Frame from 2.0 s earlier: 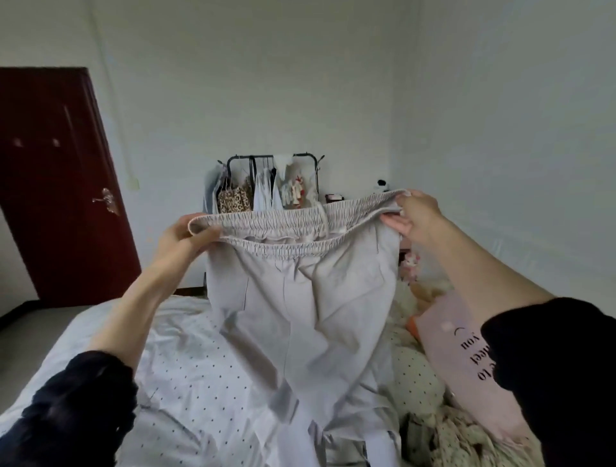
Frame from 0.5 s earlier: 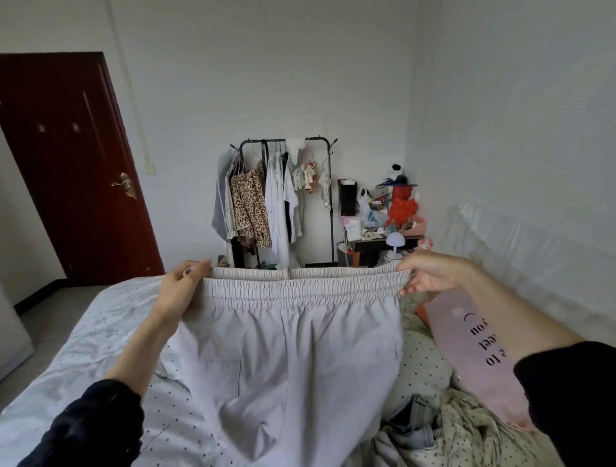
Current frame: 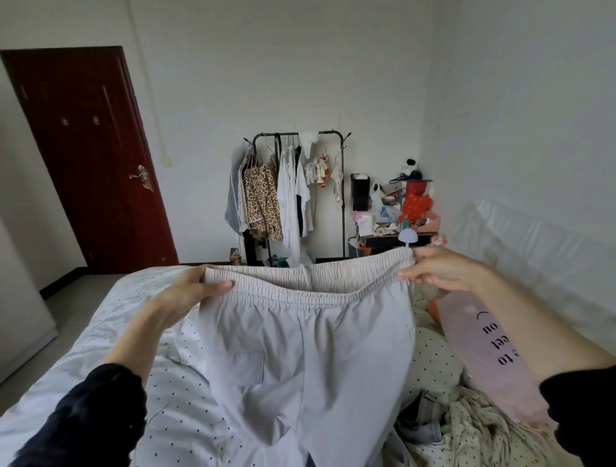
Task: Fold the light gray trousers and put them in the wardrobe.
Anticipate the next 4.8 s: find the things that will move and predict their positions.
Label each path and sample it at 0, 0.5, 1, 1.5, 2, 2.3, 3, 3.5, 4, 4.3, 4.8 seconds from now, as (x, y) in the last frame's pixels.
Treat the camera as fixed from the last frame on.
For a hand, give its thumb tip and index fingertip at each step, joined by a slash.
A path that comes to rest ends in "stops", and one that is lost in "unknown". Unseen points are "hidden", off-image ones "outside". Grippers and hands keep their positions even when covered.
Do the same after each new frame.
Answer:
light gray trousers: (310, 366) (312, 371) (308, 390) (330, 380) (331, 255) (341, 117) (263, 65) (225, 332) outside (151, 454) outside
left hand: (234, 287)/(230, 279) (240, 296)/(227, 300) (298, 280)/(294, 280) (290, 263)/(271, 257) (316, 132)/(309, 124) outside outside (190, 205)/(179, 206) (145, 396)/(134, 402) (112, 349)/(89, 362) outside
right hand: (399, 280)/(389, 266) (387, 270)/(390, 268) (304, 283)/(306, 281) (348, 263)/(342, 251) (381, 107)/(378, 102) outside outside (264, 218)/(267, 218) (216, 377)/(223, 373) (164, 335)/(171, 333) outside/(242, 459)

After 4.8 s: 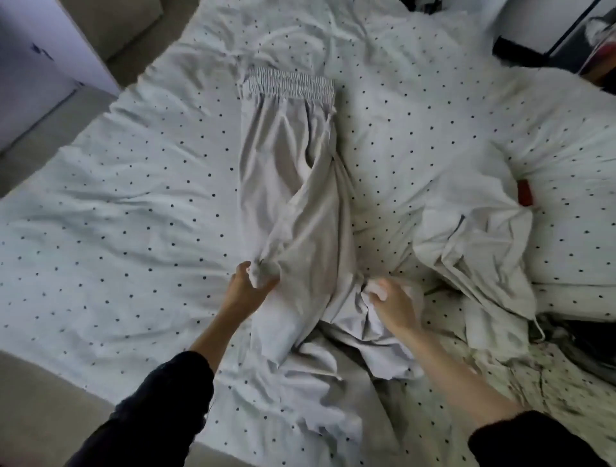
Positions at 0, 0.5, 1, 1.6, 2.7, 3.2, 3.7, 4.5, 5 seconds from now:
light gray trousers: (303, 260) (297, 250) (299, 253) (353, 261) (347, 267) (342, 282) (355, 288) (349, 293) (358, 291)
left hand: (279, 279)/(249, 264) (298, 396)/(285, 389) (345, 425)/(324, 420) outside/(526, 429) outside/(613, 443) (484, 459)/(501, 436) (486, 443)/(483, 438) outside outside
right hand: (371, 292)/(376, 281) (398, 369)/(399, 359) (434, 410)/(438, 417) outside outside outside outside outside outside

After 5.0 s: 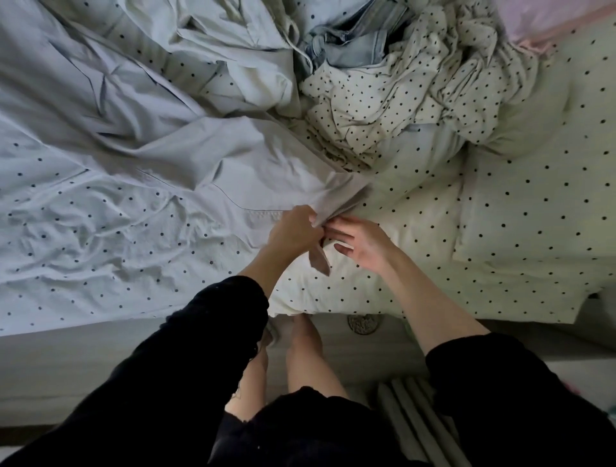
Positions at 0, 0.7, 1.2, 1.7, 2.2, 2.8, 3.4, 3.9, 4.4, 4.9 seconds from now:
light gray trousers: (178, 135) (170, 133) (206, 133) (207, 127) (207, 127) (207, 127) (240, 140) (260, 165) (249, 161) (240, 158)
left hand: (319, 227)/(315, 220) (275, 186)/(266, 195) (389, 160)/(373, 164) (286, 209)/(289, 189) (165, 201)/(163, 181) outside (90, 105)/(105, 78) (93, 85)/(72, 73) (74, 82)/(69, 84) (80, 82)/(77, 88)
right hand: (330, 222)/(319, 217) (327, 189)/(325, 194) (393, 185)/(388, 180) (399, 198)/(413, 188) (230, 180)/(231, 149) outside (180, 11)/(191, 27) (182, 92)/(212, 114) (136, 81)/(137, 77) (150, 68)/(172, 71)

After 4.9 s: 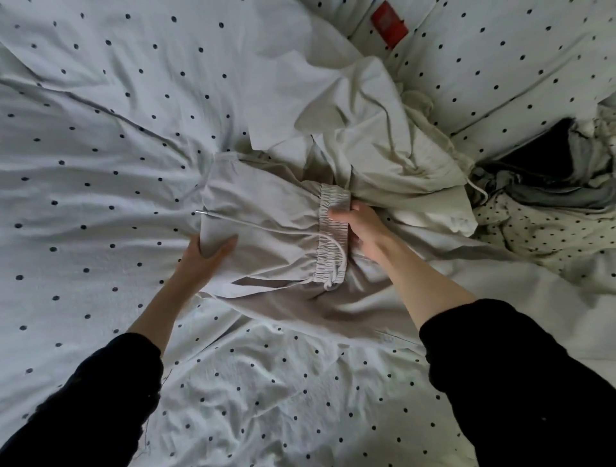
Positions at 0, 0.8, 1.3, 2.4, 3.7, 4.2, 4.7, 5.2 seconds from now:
light gray trousers: (356, 270) (393, 285) (437, 298) (546, 302) (599, 334) (548, 322) (582, 379) (518, 433)
left hand: (237, 238)/(218, 235) (295, 248)/(279, 230) (537, 368)/(529, 342) outside/(595, 283) (579, 379)/(576, 320) (489, 352)/(523, 310) (543, 388)/(562, 358) outside/(475, 425)
right hand: (319, 217)/(327, 210) (474, 260)/(426, 265) (612, 305)/(580, 286) outside (585, 377)/(610, 323) (538, 361)/(567, 317) (586, 411)/(594, 377) outside/(553, 424)

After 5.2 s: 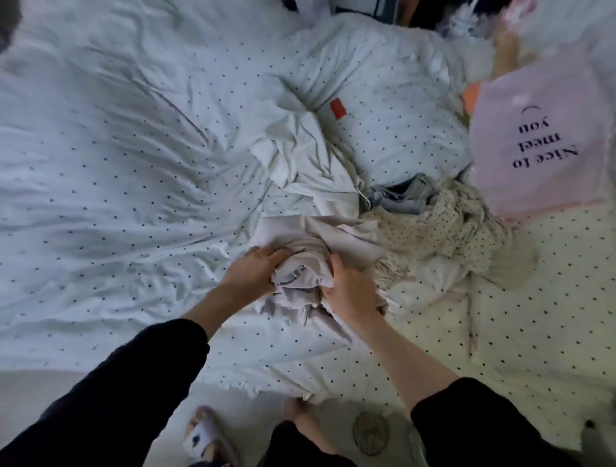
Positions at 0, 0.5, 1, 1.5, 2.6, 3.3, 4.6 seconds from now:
light gray trousers: (313, 265) outside outside hidden hidden hidden hidden
left hand: (274, 276)/(291, 249) outside outside unknown
right hand: (318, 285)/(329, 263) outside outside unknown

